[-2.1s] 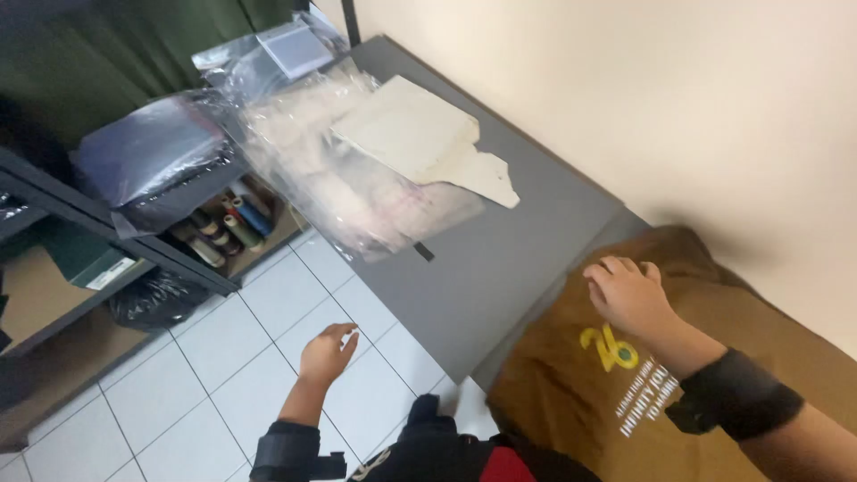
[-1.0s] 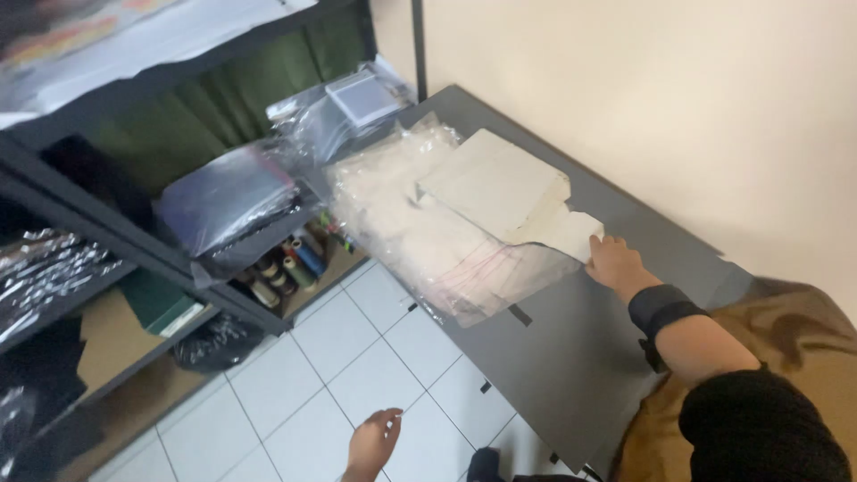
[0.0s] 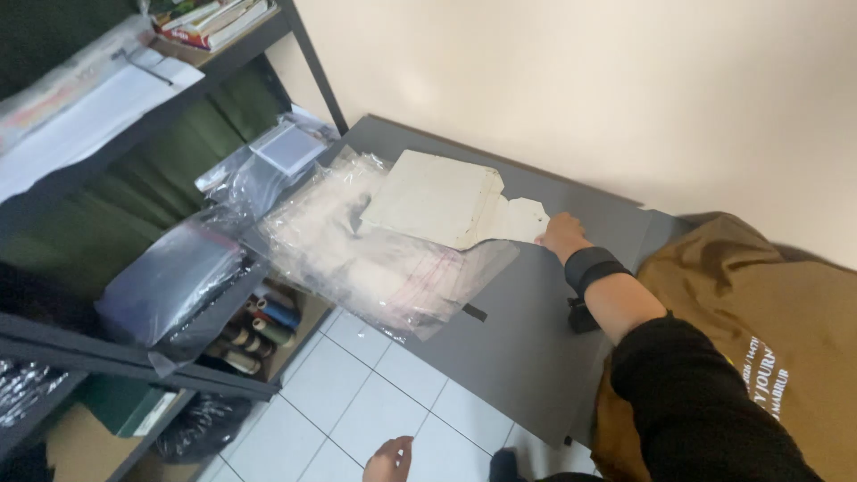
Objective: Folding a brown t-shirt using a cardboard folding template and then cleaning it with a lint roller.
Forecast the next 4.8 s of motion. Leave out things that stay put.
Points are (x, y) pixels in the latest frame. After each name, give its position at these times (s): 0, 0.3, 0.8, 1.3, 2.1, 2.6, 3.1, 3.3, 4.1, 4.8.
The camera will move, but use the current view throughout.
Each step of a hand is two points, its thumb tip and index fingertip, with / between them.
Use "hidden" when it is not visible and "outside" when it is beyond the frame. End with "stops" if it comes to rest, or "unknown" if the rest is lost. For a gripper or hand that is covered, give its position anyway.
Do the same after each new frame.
white cardboard folding template: (450, 204) (452, 212) outside outside outside outside (826, 427) (838, 446) outside outside
left hand: (408, 447)/(410, 439) (403, 465)/(404, 456) (434, 390)/(438, 382) (628, 412)/(644, 378) (574, 367)/(580, 334) (575, 381)/(578, 325) (581, 368)/(556, 314) (580, 373)/(547, 312) (613, 349)/(597, 332) (567, 314)/(553, 312)
right hand: (536, 241)/(558, 224) (542, 209)/(545, 196) (840, 323)/(855, 284) outside outside/(804, 461) outside/(736, 477) outside outside outside outside

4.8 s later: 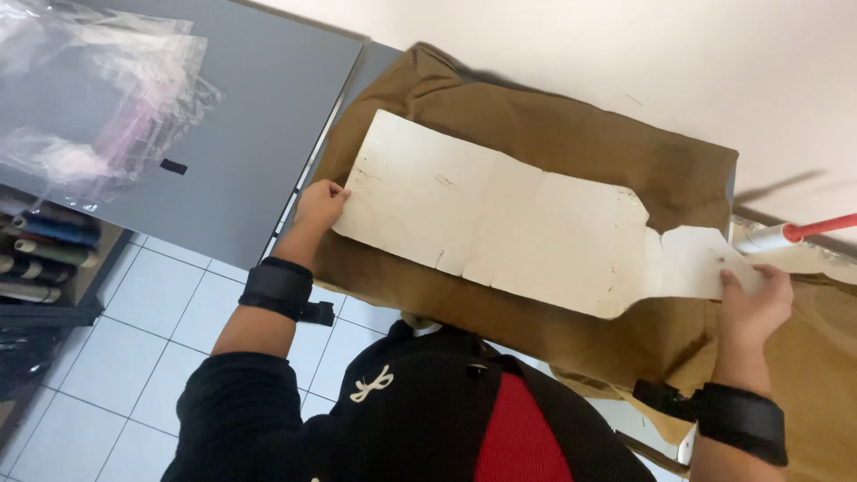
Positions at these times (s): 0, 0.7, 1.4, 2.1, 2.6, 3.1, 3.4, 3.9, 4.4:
white cardboard folding template: (522, 228) (495, 223) (522, 236) stops
brown t-shirt with yellow 26 print: (516, 214) (516, 214) (516, 214) (549, 214) (557, 202) (546, 217) (541, 225) (528, 223) (541, 213)
left hand: (349, 191)/(340, 194) (340, 198)/(326, 197) (371, 124)/(368, 116) (440, 110)/(444, 103) outside (386, 159)/(383, 125) (421, 154)/(417, 143) (425, 85)/(424, 72) (348, 258)/(341, 214)
right hand: (726, 279)/(754, 278) (681, 326)/(693, 292) (757, 259)/(752, 234) (678, 162)/(672, 152) (738, 199)/(739, 181) (618, 294)/(615, 269) (614, 303)/(607, 260) (604, 302)/(597, 261) (546, 321)/(546, 281)

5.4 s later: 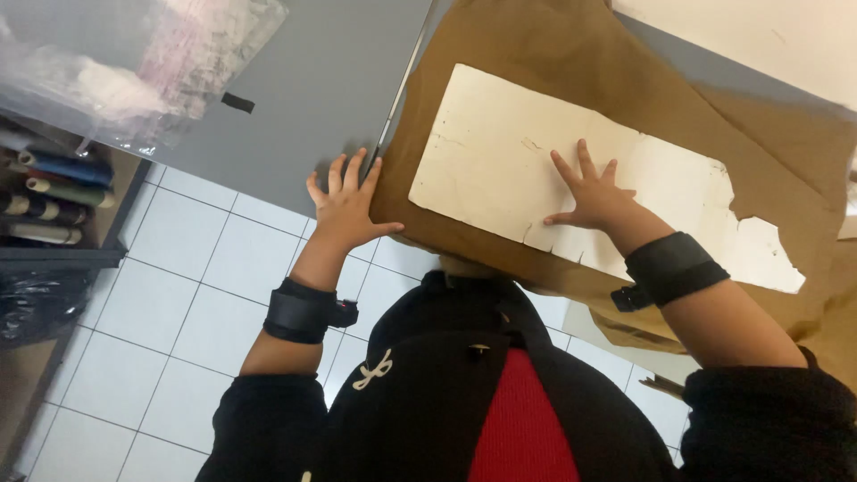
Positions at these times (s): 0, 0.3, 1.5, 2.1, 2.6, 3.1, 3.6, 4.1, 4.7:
brown t-shirt with yellow 26 print: (603, 154) (603, 154) (603, 154) (603, 154) (603, 154) (592, 221) (579, 294) (602, 332) (577, 197)
left hand: (400, 231)/(372, 163) (398, 227)/(382, 166) (398, 228)/(375, 158) (378, 282)/(366, 281) (406, 264)/(396, 234) (400, 297)/(390, 288) (393, 407)/(396, 381) (288, 302)/(302, 282) (418, 10)/outside
right hand: (544, 228)/(551, 156) (539, 226)/(543, 152) (528, 231)/(535, 149) (681, 258)/(705, 240) (692, 360)/(757, 368) (727, 381)/(743, 376) (747, 406)/(756, 396) (807, 395)/(830, 387) outside

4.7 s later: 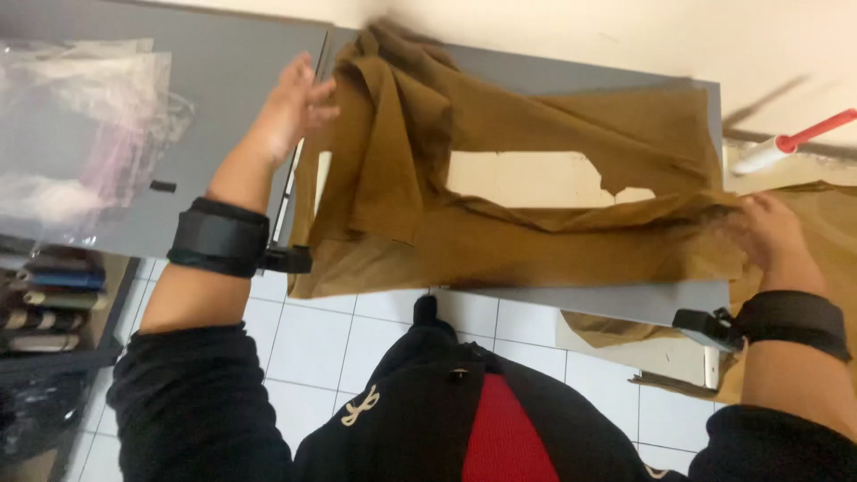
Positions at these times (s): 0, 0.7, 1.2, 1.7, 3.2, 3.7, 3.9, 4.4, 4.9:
left hand: (306, 68)/(306, 56) (369, 282)/(370, 216) (361, 236)/(366, 170) (396, 269)/(399, 236) (422, 260)/(411, 214) (377, 250)/(345, 215) (378, 250)/(355, 216) stops
right hand: (748, 198)/(744, 189) (569, 200)/(564, 158) (577, 208)/(574, 166) (548, 185)/(544, 151) (530, 192)/(523, 157) (531, 194)/(522, 159) (530, 191)/(522, 157) (530, 189)/(521, 154) (622, 204)/(625, 170)

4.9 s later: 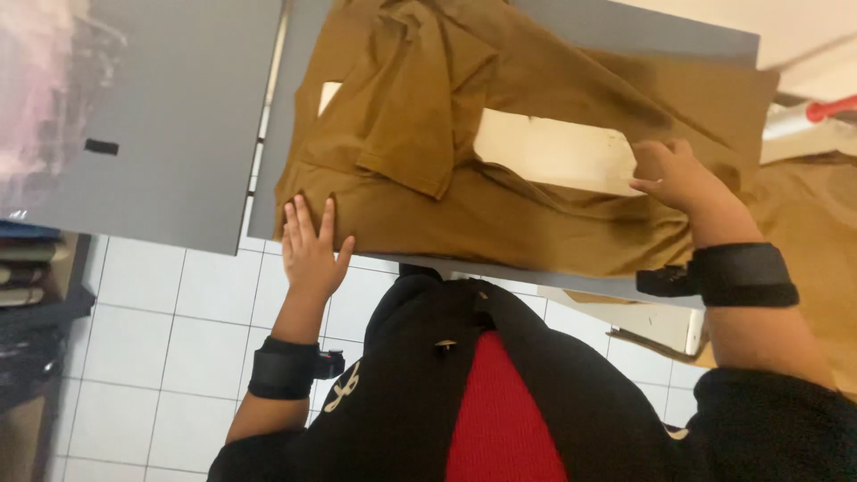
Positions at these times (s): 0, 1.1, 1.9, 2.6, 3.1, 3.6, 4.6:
brown t-shirt with yellow 26 print: (509, 167) (499, 181) (501, 162) (506, 172) (495, 186) (496, 188) (487, 159)
left hand: (354, 239)/(331, 198) (361, 215)/(310, 190) (363, 213)/(311, 186) (344, 213)/(297, 187) (382, 169)/(345, 165) (424, 128)/(427, 123) (340, 180)/(355, 166)
right hand: (631, 186)/(638, 145) (735, 298)/(760, 277) (749, 229)/(766, 235) (755, 289)/(769, 277) (681, 193)/(684, 175) (418, 169)/(417, 82) (742, 224)/(713, 196)

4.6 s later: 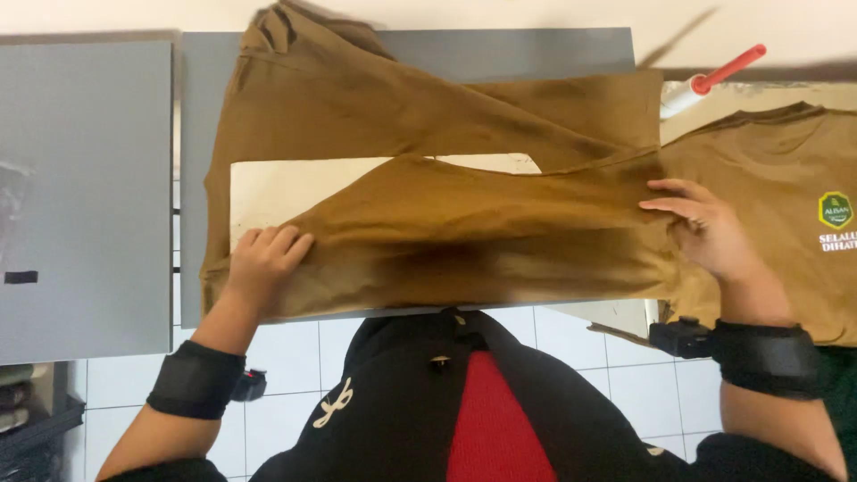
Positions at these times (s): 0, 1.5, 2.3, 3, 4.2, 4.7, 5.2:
brown t-shirt with yellow 26 print: (435, 201) (444, 198) (460, 217) (467, 203) (449, 191) (427, 192) (447, 193)
left hand: (293, 249)/(306, 234) (290, 240)/(282, 236) (292, 59)/(271, 47) (335, 101)/(336, 91) (400, 259)/(422, 203) (390, 197)/(410, 202) (391, 138)/(392, 117)
right hand: (678, 226)/(646, 205) (633, 237)/(617, 214) (592, 118)/(586, 107) (406, 26)/(415, 30) (498, 254)/(479, 234) (567, 197)/(560, 174) (466, 161)/(461, 163)

